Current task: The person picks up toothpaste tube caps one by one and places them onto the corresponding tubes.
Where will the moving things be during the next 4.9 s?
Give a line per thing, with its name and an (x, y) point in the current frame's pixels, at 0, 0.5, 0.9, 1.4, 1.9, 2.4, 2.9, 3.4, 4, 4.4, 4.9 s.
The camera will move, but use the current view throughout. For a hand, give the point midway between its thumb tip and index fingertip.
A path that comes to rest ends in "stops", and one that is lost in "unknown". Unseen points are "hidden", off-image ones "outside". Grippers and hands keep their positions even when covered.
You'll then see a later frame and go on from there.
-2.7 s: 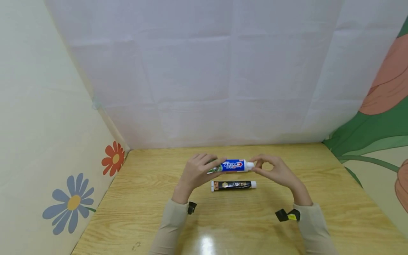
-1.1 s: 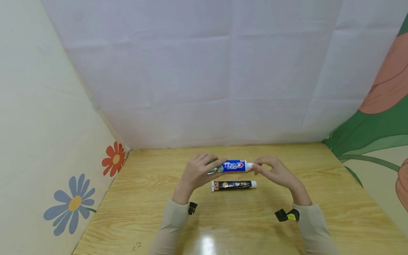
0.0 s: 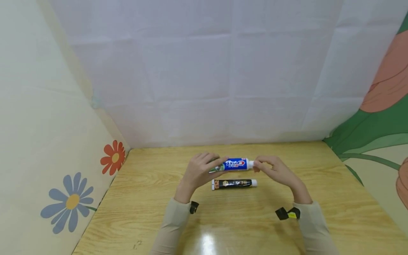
blue Crest toothpaste tube: (230, 165) (231, 165) (232, 169) (231, 172) (233, 176) (234, 181) (235, 187) (235, 194) (236, 200) stops
small white toothpaste cap: (252, 164) (254, 164) (256, 168) (254, 172) (255, 175) (256, 180) (257, 186) (257, 192) (257, 199) stops
left hand: (221, 166) (222, 166) (223, 170) (222, 174) (221, 178) (221, 184) (222, 190) (221, 197) (222, 203) stops
right hand: (247, 168) (245, 168) (247, 172) (247, 175) (247, 178) (248, 182) (250, 188) (250, 195) (251, 201) stops

